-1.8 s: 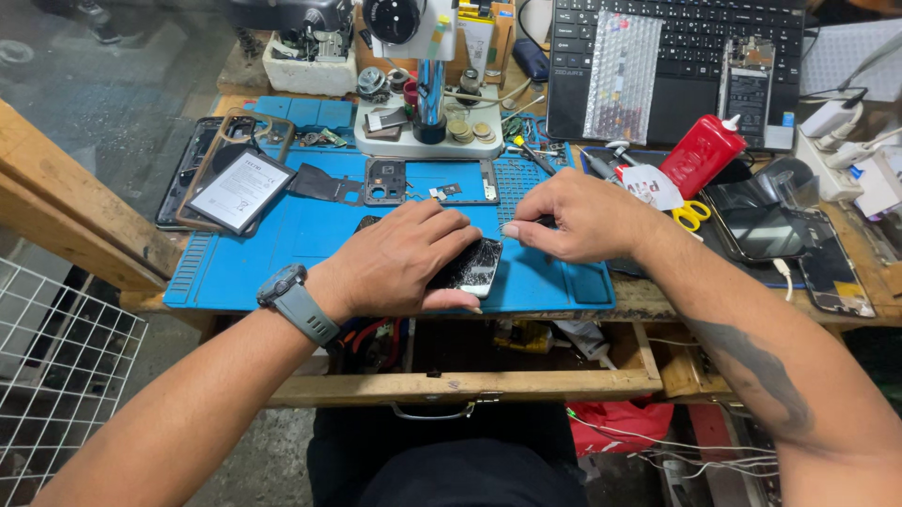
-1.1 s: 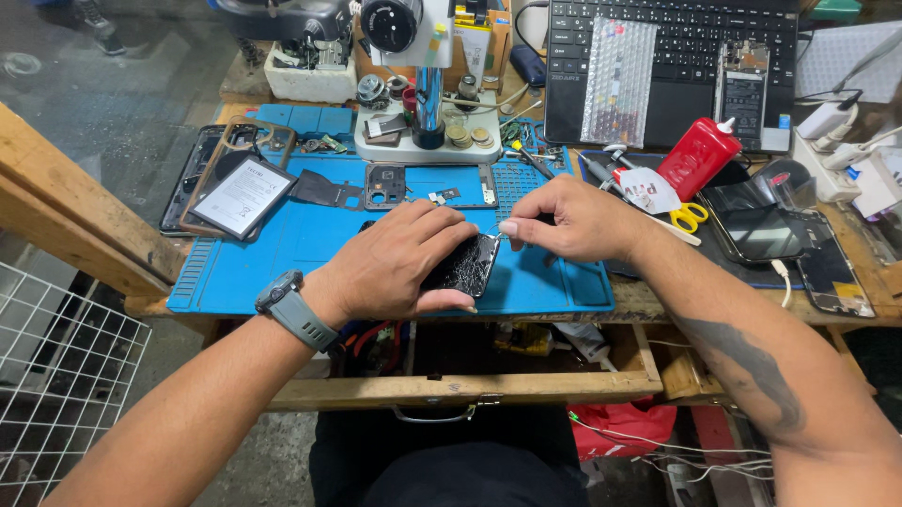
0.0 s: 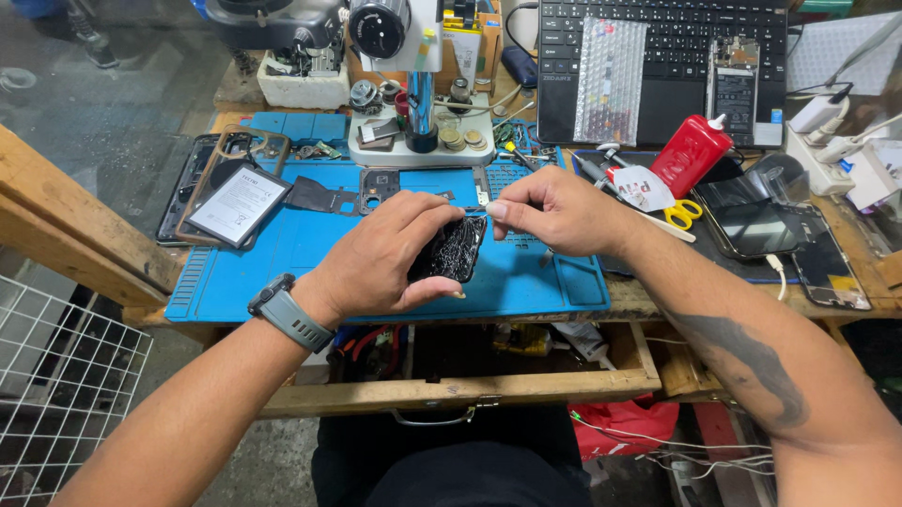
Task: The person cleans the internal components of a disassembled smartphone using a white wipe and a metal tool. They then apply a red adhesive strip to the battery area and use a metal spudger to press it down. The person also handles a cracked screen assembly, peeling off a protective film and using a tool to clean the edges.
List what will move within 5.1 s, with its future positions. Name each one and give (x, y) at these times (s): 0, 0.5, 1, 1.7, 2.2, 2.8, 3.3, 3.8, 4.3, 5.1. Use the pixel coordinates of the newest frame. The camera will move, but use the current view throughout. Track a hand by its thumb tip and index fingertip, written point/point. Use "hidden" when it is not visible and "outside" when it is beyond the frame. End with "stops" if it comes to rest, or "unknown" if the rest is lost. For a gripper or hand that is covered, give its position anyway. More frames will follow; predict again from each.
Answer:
cracked black phone screen assembly: (426, 245) (430, 240) (423, 238) (437, 227) (414, 241) (416, 248) (420, 246) (442, 264) (436, 252) (423, 247)
metal tweezers: (513, 208) (514, 206) (524, 204) (539, 201) (540, 239) (537, 252) (555, 258) (558, 268) (555, 266) (550, 270)
left hand: (459, 297)/(458, 213) (460, 291)/(459, 209) (452, 284)/(453, 208) (481, 285)/(487, 192) (469, 290)/(458, 228) (472, 293)/(459, 253) (474, 292)/(466, 247) (471, 293)/(462, 246) (467, 296)/(475, 248) (470, 295)/(467, 252)
right hand: (493, 212)/(502, 240) (494, 207)/(503, 236) (470, 202)/(484, 227) (518, 215)/(522, 213) (504, 254)/(517, 252) (502, 266)/(513, 262) (503, 277)/(512, 268) (502, 287)/(505, 266) (508, 284)/(509, 262) (505, 280)/(506, 259)

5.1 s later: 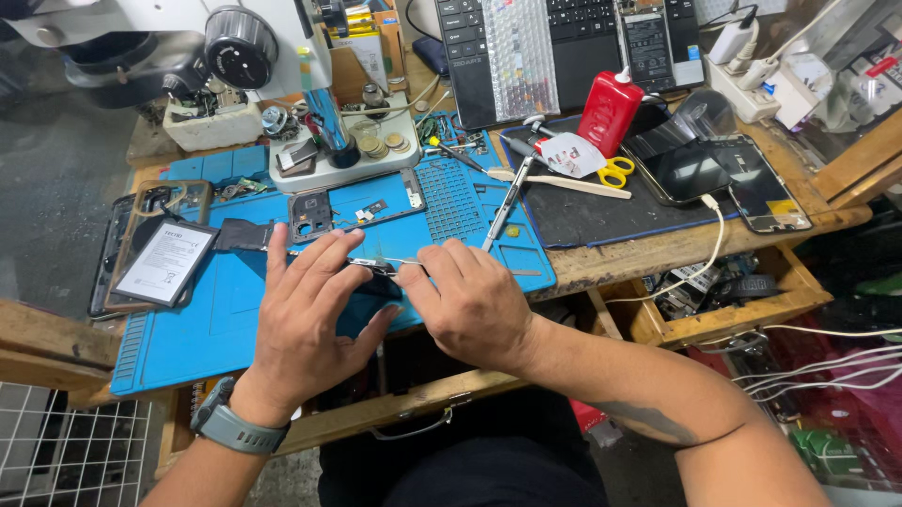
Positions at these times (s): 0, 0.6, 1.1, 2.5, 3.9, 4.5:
metal tweezers: (455, 268) (458, 272) (459, 274) (449, 266) (440, 295) (439, 305)

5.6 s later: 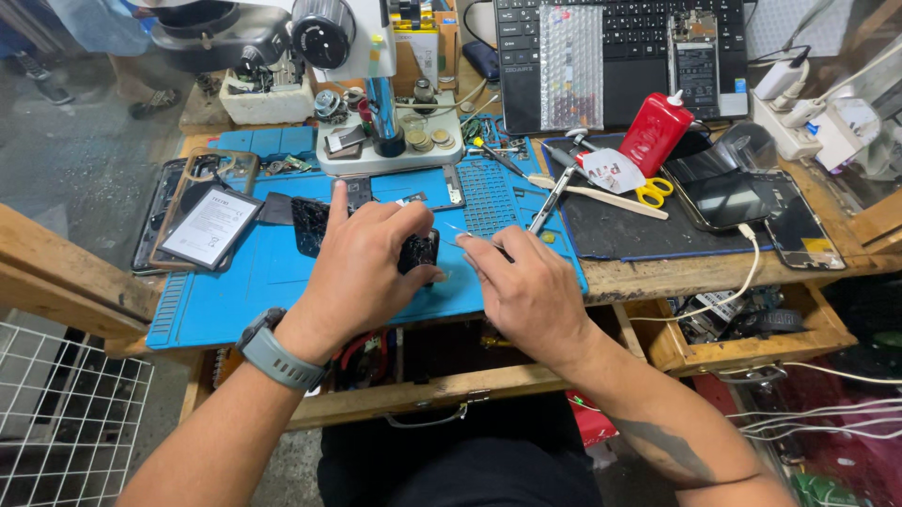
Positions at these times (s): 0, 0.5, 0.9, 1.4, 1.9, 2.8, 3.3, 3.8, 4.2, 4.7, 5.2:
cracked black phone screen assembly: (366, 239) (363, 240) (362, 240) (360, 241) (352, 247) stops
metal tweezers: (502, 255) (496, 241) (489, 242) (487, 237) (511, 252) (521, 259) (498, 259) (479, 296) (460, 311) (439, 315) (532, 244)
left hand: (436, 277)/(425, 231) (437, 274)/(424, 216) (435, 274)/(418, 223) (433, 278)/(408, 212) (413, 270)/(402, 227) (392, 290)/(395, 228) (393, 294)/(394, 231) (397, 309)/(399, 242) (397, 314)/(408, 245) (400, 311)/(409, 251) (408, 301)/(412, 244)
right hand: (473, 264)/(460, 239) (463, 251)/(459, 229) (460, 250)/(454, 226) (456, 247)/(448, 229) (513, 265)/(469, 225) (530, 265)/(543, 248) (506, 265)/(517, 246) (477, 298)/(488, 290) (465, 310)/(465, 314) (437, 336)/(446, 333) (517, 247)/(513, 220)

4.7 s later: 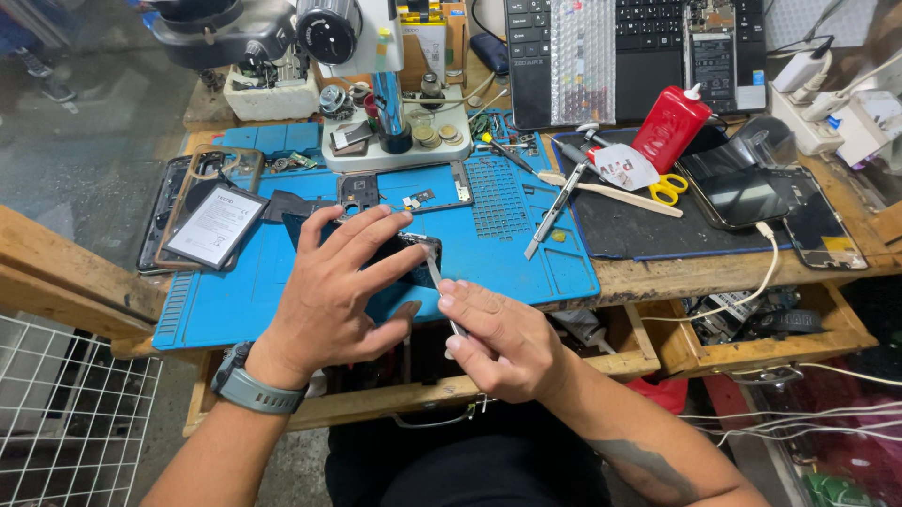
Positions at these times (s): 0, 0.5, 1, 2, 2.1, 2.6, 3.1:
metal tweezers: (454, 315) (552, 245) (498, 237) (487, 224) (486, 226) (477, 236) (474, 243)
right hand: (451, 337)/(461, 335) (536, 247)/(532, 219) (483, 246)/(489, 223) (479, 230)/(481, 206) (478, 231)/(480, 209) (473, 257)/(461, 237) (484, 270)/(462, 243)

